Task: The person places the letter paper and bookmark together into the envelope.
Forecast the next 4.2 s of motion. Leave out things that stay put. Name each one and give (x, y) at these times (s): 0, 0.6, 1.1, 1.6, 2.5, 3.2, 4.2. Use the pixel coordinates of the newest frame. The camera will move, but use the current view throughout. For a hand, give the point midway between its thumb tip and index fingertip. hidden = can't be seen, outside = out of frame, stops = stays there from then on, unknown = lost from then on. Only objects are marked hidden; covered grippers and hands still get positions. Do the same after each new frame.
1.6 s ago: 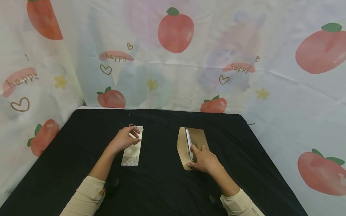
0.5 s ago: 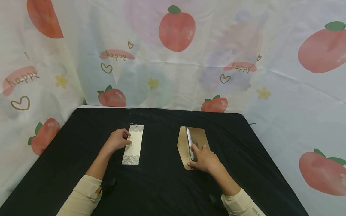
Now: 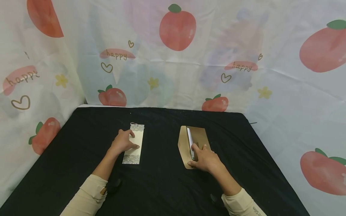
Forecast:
cream patterned bookmark with pink tassel: (134, 144) (134, 143) (135, 141) (135, 141) (136, 138) (137, 136) (141, 133)
left hand: (142, 142) (143, 141) (140, 137) (141, 137) (141, 134) (142, 132) (146, 130)

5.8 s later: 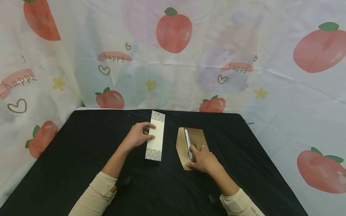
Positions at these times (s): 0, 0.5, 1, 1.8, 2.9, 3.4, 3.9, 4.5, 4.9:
cream patterned bookmark with pink tassel: (156, 136) (158, 137) (161, 138) (172, 140) (178, 145) stops
left hand: (161, 133) (163, 133) (166, 135) (177, 137) (183, 142) stops

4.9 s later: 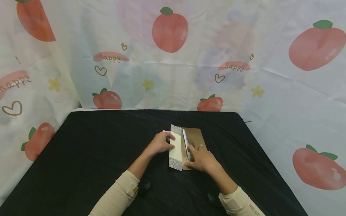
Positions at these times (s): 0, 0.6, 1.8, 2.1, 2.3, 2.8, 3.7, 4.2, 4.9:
cream patterned bookmark with pink tassel: (176, 147) (176, 147) (179, 147) (180, 147) (180, 146) (181, 146) (181, 147) stops
left hand: (181, 143) (181, 143) (182, 142) (182, 142) (183, 142) (184, 142) (185, 143) (186, 143) (188, 143)

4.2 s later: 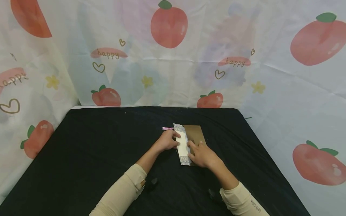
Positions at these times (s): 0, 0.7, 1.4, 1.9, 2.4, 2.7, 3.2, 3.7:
left hand: (186, 141) (188, 140) (189, 140) (189, 140) (190, 140) (192, 140) stops

